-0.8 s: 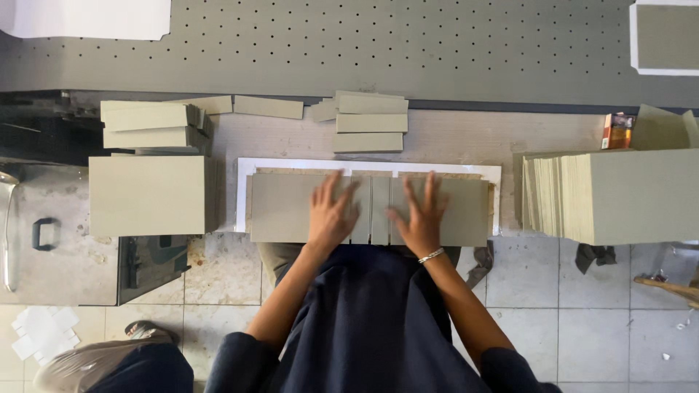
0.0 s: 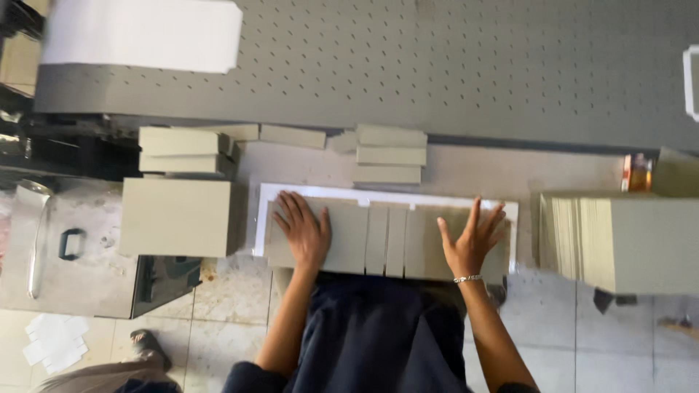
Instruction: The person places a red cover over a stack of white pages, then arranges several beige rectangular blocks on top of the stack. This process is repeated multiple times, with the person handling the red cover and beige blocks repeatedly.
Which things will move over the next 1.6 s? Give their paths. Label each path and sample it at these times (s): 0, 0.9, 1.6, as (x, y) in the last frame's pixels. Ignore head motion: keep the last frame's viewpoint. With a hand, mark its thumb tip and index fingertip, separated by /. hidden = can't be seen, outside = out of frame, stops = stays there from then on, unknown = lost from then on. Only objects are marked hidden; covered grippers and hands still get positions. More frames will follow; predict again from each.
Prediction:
white paper cover sheet: (142, 34) (142, 34) (209, 111)
left hand: (326, 210)/(294, 193) (328, 211)/(290, 194) (311, 210)/(278, 196)
right hand: (437, 222)/(478, 198) (270, 112)/(252, 71) (314, 129)/(297, 134)

